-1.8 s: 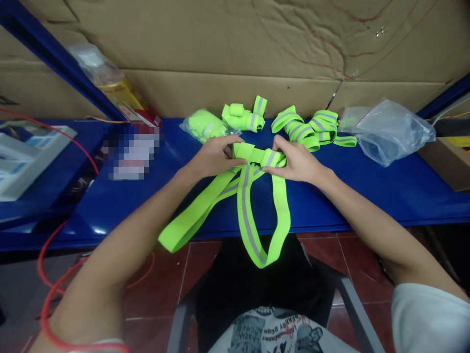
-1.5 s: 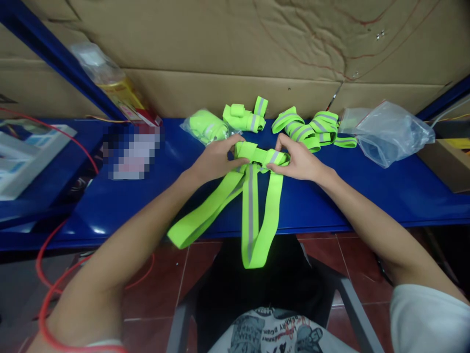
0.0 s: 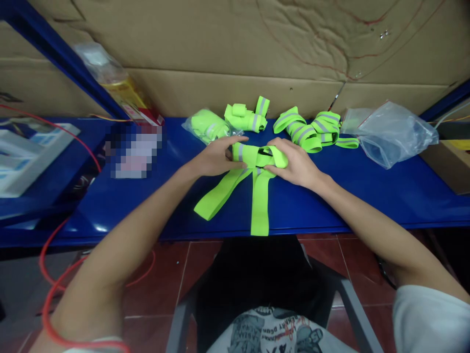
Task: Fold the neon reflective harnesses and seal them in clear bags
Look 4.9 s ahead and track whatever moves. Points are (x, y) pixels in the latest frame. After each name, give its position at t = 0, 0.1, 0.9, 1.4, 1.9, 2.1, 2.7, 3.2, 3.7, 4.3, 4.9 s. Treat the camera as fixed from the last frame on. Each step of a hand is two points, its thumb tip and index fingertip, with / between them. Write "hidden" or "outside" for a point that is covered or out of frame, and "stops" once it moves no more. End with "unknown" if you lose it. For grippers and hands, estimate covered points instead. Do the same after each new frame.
neon reflective harness: (256, 163) (255, 163) (248, 170) (249, 166) (247, 168) (246, 169) (248, 172) (250, 169) (255, 160) (259, 142) (252, 142)
left hand: (247, 167)/(248, 143) (248, 165)/(247, 147) (239, 155)/(250, 147) (243, 159)/(247, 143) (239, 166)/(240, 148) (234, 164)/(231, 154) (235, 176)/(224, 168) (237, 177)/(238, 157) (246, 174)/(244, 147) (255, 150)/(258, 136) (256, 140)/(250, 130)
right hand: (266, 167)/(266, 152) (267, 166)/(265, 155) (255, 180)/(256, 149) (263, 177)/(258, 152) (258, 189)/(247, 161) (251, 197)/(245, 155) (257, 191)/(246, 170) (254, 184)/(260, 165) (259, 175)/(268, 156) (262, 156)/(279, 143) (263, 155)/(266, 134)

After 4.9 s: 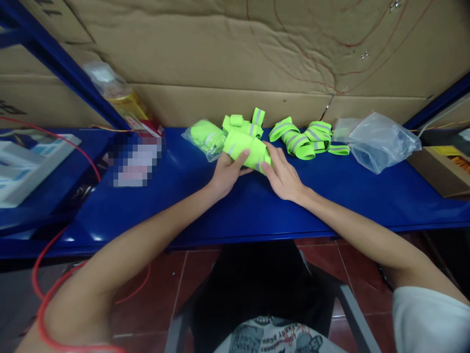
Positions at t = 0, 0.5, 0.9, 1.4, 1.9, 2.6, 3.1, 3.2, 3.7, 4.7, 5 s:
neon reflective harness: (248, 151) (249, 151) (249, 152) (249, 153) (247, 155) (251, 162) (251, 163) (252, 162) (253, 167) (251, 161) (249, 166)
clear zip bag: (349, 130) (349, 130) (349, 130) (349, 130) (349, 130) (349, 130) (353, 133) (352, 134) (282, 112) (264, 133) (268, 133)
left hand: (252, 149)/(246, 140) (250, 146)/(247, 136) (247, 143)/(248, 142) (246, 144)/(249, 143) (231, 143)/(242, 144) (250, 148)/(240, 158) (251, 151)/(240, 161) (250, 151)/(240, 161) (253, 154)/(247, 162) (249, 151)/(247, 147) (251, 154)/(250, 147)
right hand: (259, 163)/(262, 143) (254, 169)/(258, 146) (254, 169)/(255, 151) (247, 178)/(257, 155) (242, 184)/(255, 159) (342, 128)/(368, 114) (354, 133)/(377, 119) (357, 136)/(374, 120) (293, 138)/(285, 123) (274, 155)/(267, 153) (262, 169)/(255, 160)

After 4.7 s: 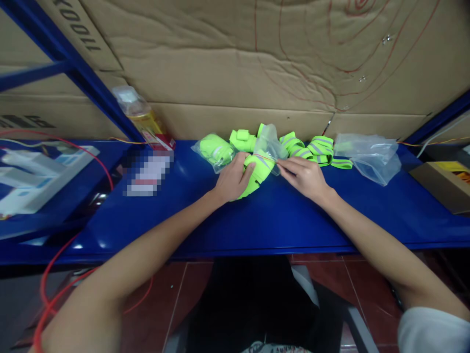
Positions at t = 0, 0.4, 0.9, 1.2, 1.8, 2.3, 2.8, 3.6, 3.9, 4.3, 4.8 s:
neon reflective harness: (256, 173) (255, 178) (258, 179) (258, 178) (264, 174) (274, 162) (277, 162) (258, 167) (257, 166) (260, 168) (261, 169)
clear zip bag: (269, 147) (274, 148) (283, 143) (284, 144) (285, 150) (288, 150) (284, 153) (259, 166) (258, 166) (261, 169) (263, 170)
left hand: (255, 164)/(253, 159) (257, 167)/(256, 159) (255, 171)/(257, 157) (258, 172)/(251, 145) (265, 169)/(243, 165) (266, 174)/(259, 166) (267, 182)/(264, 167) (268, 182)/(259, 176) (265, 185)/(260, 175) (259, 178)/(262, 178) (258, 182)/(257, 179)
right hand: (279, 168)/(272, 165) (268, 181)/(260, 173) (274, 162)/(278, 165) (271, 163)/(266, 157) (265, 167)/(261, 167) (268, 164)/(267, 164) (270, 164)/(267, 166) (261, 177)/(266, 164) (263, 182)/(262, 167) (268, 183)/(266, 174) (268, 186)/(270, 179)

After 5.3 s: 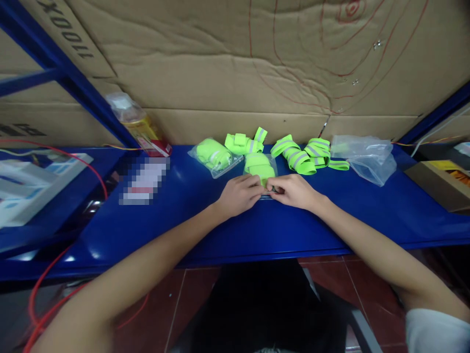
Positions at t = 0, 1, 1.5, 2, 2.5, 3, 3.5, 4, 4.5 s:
neon reflective harness: (259, 170) (261, 172) (274, 177) (266, 194) (265, 204) (264, 208) (263, 208) (259, 214) (258, 212)
clear zip bag: (260, 174) (262, 174) (275, 171) (265, 190) (265, 201) (264, 204) (263, 204) (257, 209) (256, 207)
left hand: (262, 189)/(261, 193) (252, 190)/(254, 193) (264, 188)/(263, 164) (269, 184)/(260, 187) (263, 173)/(260, 178) (265, 176)/(263, 182) (263, 174)/(262, 181) (267, 181)/(263, 182) (256, 168)/(250, 180)
right hand: (273, 193)/(272, 194) (264, 205)/(261, 190) (294, 154)/(295, 139) (274, 166)/(273, 163) (269, 173)/(281, 178) (268, 176)/(270, 179) (268, 175)/(270, 178) (266, 185)/(273, 190) (268, 180)/(267, 170)

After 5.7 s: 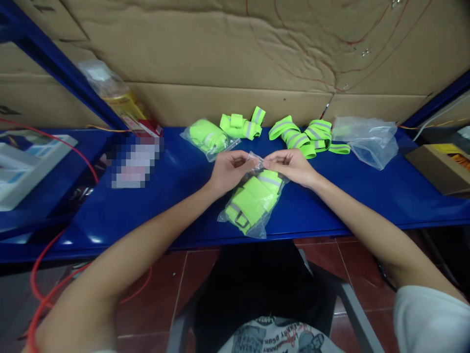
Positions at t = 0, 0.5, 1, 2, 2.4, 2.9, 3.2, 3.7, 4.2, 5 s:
neon reflective harness: (254, 201) (251, 200) (249, 196) (250, 195) (250, 192) (250, 195) (249, 199) (248, 193) (250, 191) (250, 196)
clear zip bag: (253, 197) (250, 196) (249, 192) (249, 192) (249, 189) (249, 191) (249, 194) (248, 190) (249, 188) (249, 193)
left hand: (262, 161)/(257, 164) (259, 160)/(256, 163) (259, 159)/(251, 165) (258, 155)/(256, 160) (257, 151)/(255, 158) (261, 154)/(256, 161) (263, 164)/(258, 164) (259, 158)/(251, 158) (258, 156)/(251, 157) (262, 161)/(256, 162)
right hand: (261, 167)/(261, 165) (262, 166)/(262, 166) (264, 168)/(264, 168) (266, 166)/(266, 162) (263, 166)/(262, 165) (263, 172)/(264, 172) (262, 172)/(261, 173) (267, 159)/(264, 151) (269, 161)/(272, 162) (266, 167)/(271, 168)

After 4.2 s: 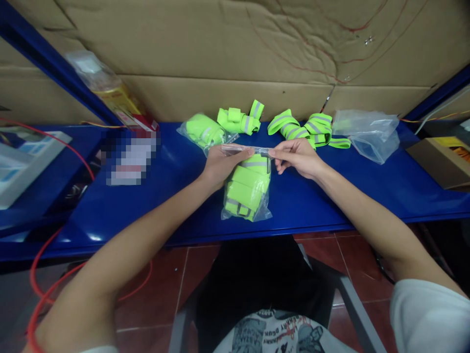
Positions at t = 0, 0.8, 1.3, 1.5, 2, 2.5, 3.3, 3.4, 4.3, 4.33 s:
neon reflective harness: (248, 186) (248, 192) (250, 194) (249, 196) (250, 197) (249, 202) (247, 191) (247, 191) (250, 194) (250, 194)
clear zip bag: (248, 183) (248, 189) (248, 190) (249, 192) (249, 194) (247, 198) (247, 187) (246, 187) (250, 190) (250, 190)
left hand: (257, 151)/(249, 152) (260, 156)/(254, 157) (261, 155)/(256, 158) (263, 159)/(259, 159) (266, 158)/(259, 162) (268, 159)/(254, 169) (258, 150)/(250, 159) (259, 153)/(252, 160) (257, 148)/(251, 165) (257, 149)/(251, 165)
right hand: (267, 156)/(271, 157) (265, 162)/(270, 163) (266, 162)/(269, 165) (262, 161)/(265, 165) (262, 162)/(265, 166) (262, 165)/(265, 170) (269, 162)/(265, 163) stops

